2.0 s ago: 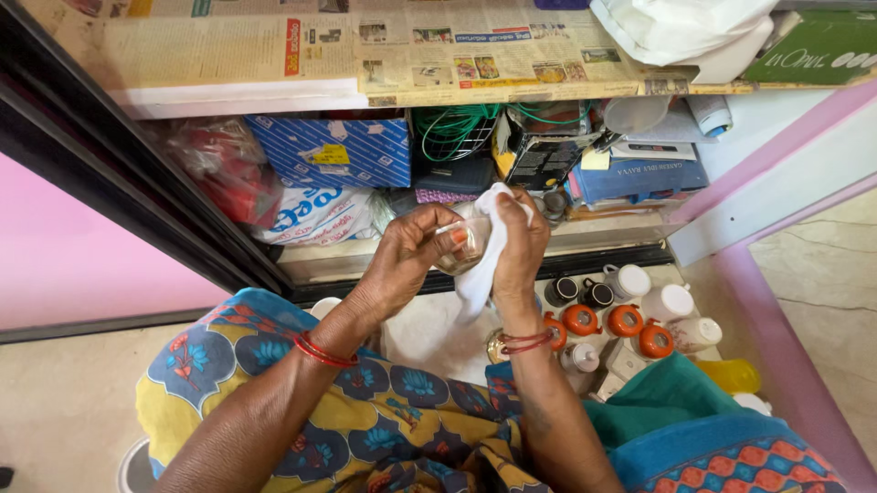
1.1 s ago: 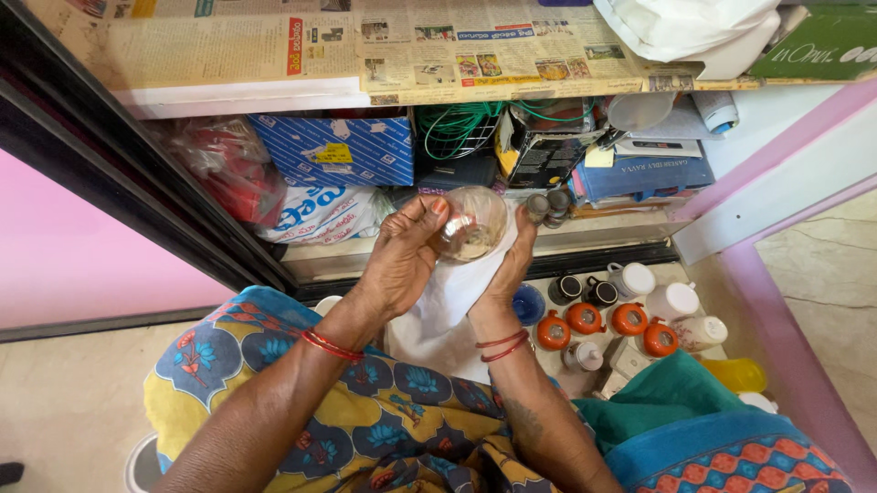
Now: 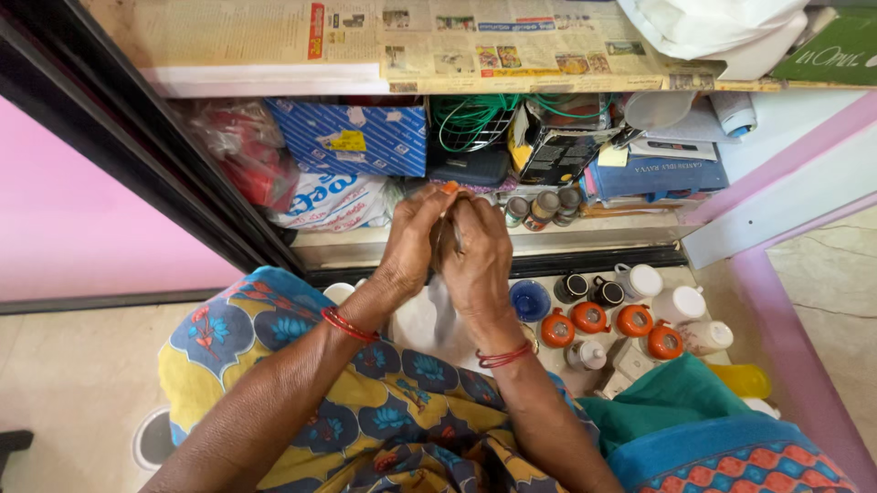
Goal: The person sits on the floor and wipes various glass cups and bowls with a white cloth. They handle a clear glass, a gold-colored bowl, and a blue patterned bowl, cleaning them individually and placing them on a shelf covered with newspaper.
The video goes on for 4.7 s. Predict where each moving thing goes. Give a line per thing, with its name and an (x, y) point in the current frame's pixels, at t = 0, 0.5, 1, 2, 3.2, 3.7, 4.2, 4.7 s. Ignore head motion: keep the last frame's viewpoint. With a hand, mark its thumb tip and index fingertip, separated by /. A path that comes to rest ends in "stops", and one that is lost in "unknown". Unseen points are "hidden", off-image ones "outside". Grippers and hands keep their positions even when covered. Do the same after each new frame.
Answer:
clear glass bowl: (444, 230) (441, 229) (441, 232) (445, 166) (468, 178) (466, 181) (458, 166) outside
white cloth: (443, 299) (435, 291) (433, 290) (442, 326) stops
left hand: (447, 191)/(460, 202) (438, 199)/(458, 199) (443, 198)/(456, 204) (401, 153)/(416, 134) (465, 217)/(442, 136) (459, 217)/(446, 133) (449, 212)/(425, 114) outside
right hand: (448, 219)/(449, 205) (443, 220)/(443, 209) (442, 220)/(442, 205) (458, 195)/(454, 186) (460, 223)/(495, 134) (467, 223)/(496, 144) (459, 213)/(491, 126) outside

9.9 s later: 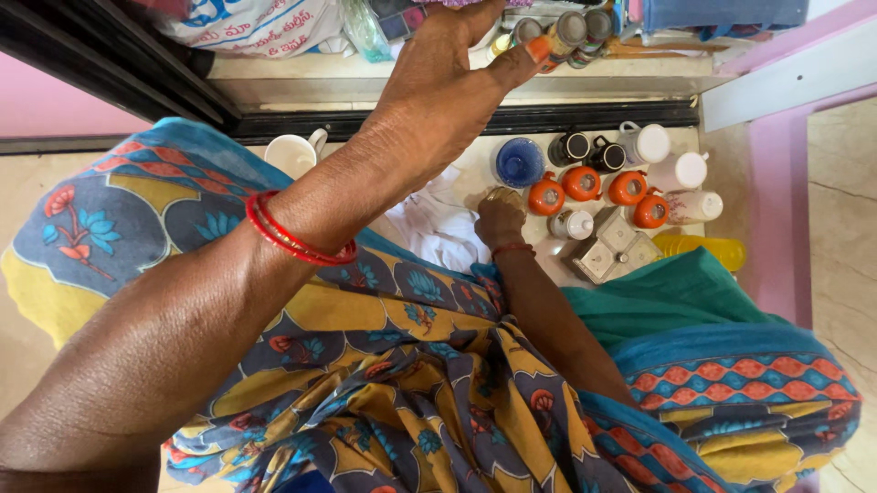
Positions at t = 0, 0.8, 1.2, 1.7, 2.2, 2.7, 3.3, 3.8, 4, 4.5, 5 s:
white cloth: (434, 219) (428, 138) (447, 137) (506, 92) (513, 76) (609, 75) (434, 98) (453, 100) (459, 91) (459, 138) (456, 134)
gold-colored glass bowl: (503, 205) (453, 93) (465, 61) (483, 54) (528, 57) (503, 17) (506, 76) (505, 92) (511, 80) (527, 86) (534, 92)
left hand: (539, 59)/outside (444, 30)/(432, 54) outside/(451, 0) outside outside outside outside/(508, 7) outside/(514, 26) outside/(514, 12) outside/(519, 21) (499, 10)/(526, 16)
right hand: (487, 218)/(491, 207) (462, 134)/(479, 136) (493, 66)/(500, 37) (577, 43)/(563, 39) (587, 28)/outside (744, 49)/(756, 19) (463, 88)/(468, 38) (480, 91)/(478, 43) (473, 85)/(477, 34) (474, 82)/(465, 50) (489, 80)/(488, 42)

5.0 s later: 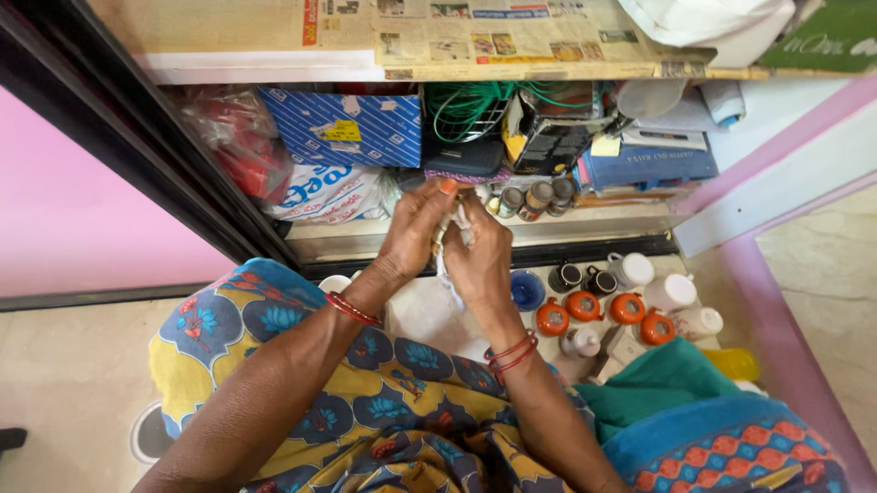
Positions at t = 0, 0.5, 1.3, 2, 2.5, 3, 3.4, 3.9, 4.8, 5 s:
white cloth: (451, 257) (461, 223) (446, 242) (445, 274) (445, 236) (436, 248) (436, 278) (441, 261) (474, 271) (494, 265)
gold-colored glass bowl: (445, 223) (451, 221) (442, 222) (442, 222) (432, 215) (434, 220) (441, 227) (445, 225) (478, 216) (484, 217)
left hand: (448, 187)/(469, 186) (451, 185)/(472, 190) (441, 186)/(464, 187) (444, 186)/(465, 188) (428, 169)/(457, 180) (437, 176)/(462, 188) (447, 182)/(468, 194) (448, 184)/(468, 189) (457, 193)/(463, 196) (463, 202)/(479, 203)
right hand: (451, 221)/(447, 202) (459, 216)/(462, 200) (444, 225)/(442, 204) (443, 221)/(437, 199) (436, 234)/(430, 216) (436, 223)/(434, 206) (443, 227)/(438, 216) (451, 221)/(447, 205) (529, 199)/(512, 212) (562, 200)/(537, 206)

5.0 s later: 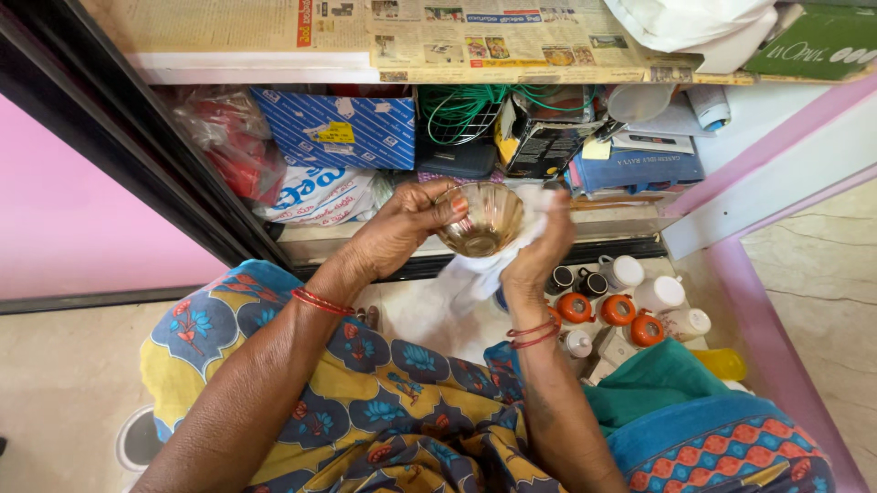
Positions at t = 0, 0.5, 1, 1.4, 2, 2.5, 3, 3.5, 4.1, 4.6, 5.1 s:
white cloth: (491, 267) (481, 218) (471, 228) (478, 265) (477, 271) (487, 266) (480, 262) (475, 250) (471, 269) (469, 258) (476, 262)
gold-colored glass bowl: (481, 219) (464, 215) (465, 224) (477, 226) (474, 232) (480, 224) (468, 229) (454, 236) (463, 227) (469, 213) (464, 214)
left hand: (460, 204)/(475, 205) (462, 209)/(473, 210) (471, 219)/(471, 212) (469, 220)/(477, 227) (469, 224)/(474, 233) (469, 215)/(472, 228) (470, 212)/(469, 230) (465, 221)/(461, 237) (459, 213)/(463, 226) (453, 200)/(461, 211) (439, 193)/(453, 199)
right hand: (558, 202)/(533, 208) (499, 197)/(495, 174) (487, 194)/(481, 184) (513, 190)/(498, 192) (507, 198)/(491, 198) (522, 191)/(500, 201) (514, 189)/(499, 193) (490, 194)/(478, 198) (504, 194)/(484, 203) (519, 204)/(502, 192) (511, 196)/(492, 195)

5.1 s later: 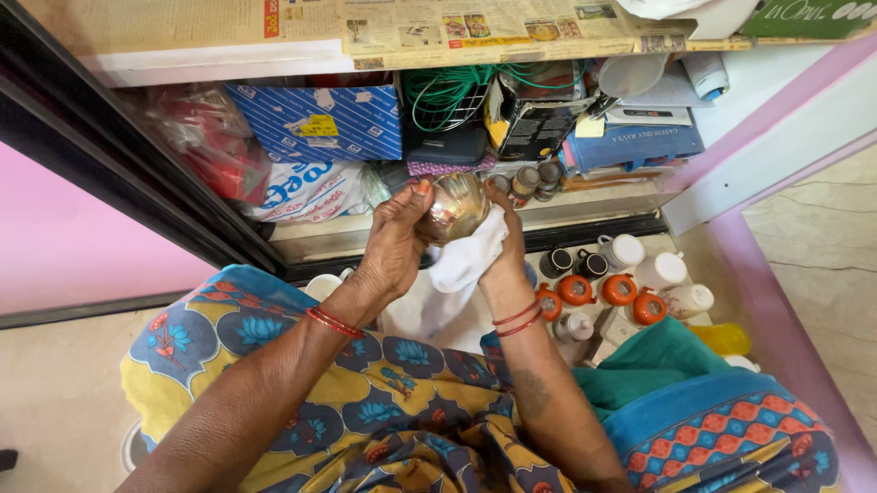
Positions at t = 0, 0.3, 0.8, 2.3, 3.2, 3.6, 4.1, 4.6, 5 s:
white cloth: (467, 256) (451, 254) (441, 239) (418, 227) (423, 268) (431, 271) (422, 258) (431, 234) (437, 232)
gold-colored glass bowl: (452, 208) (448, 204) (426, 212) (410, 227) (409, 221) (418, 225) (415, 226) (413, 231) (416, 233)
left hand: (425, 188)/(439, 194) (417, 185)/(433, 189) (401, 174)/(425, 188) (394, 163)/(417, 193) (389, 169)/(434, 191) (402, 171)/(437, 190) (405, 172)/(431, 187) (401, 170)/(432, 196) (409, 171)/(443, 188)
right hand: (500, 187)/(481, 187) (499, 184)/(478, 185) (450, 202)/(442, 201) (421, 234)/(416, 202) (414, 237)/(408, 218) (423, 237)/(416, 210) (423, 229)/(416, 208) (431, 218)/(432, 196) (437, 214)/(442, 196)

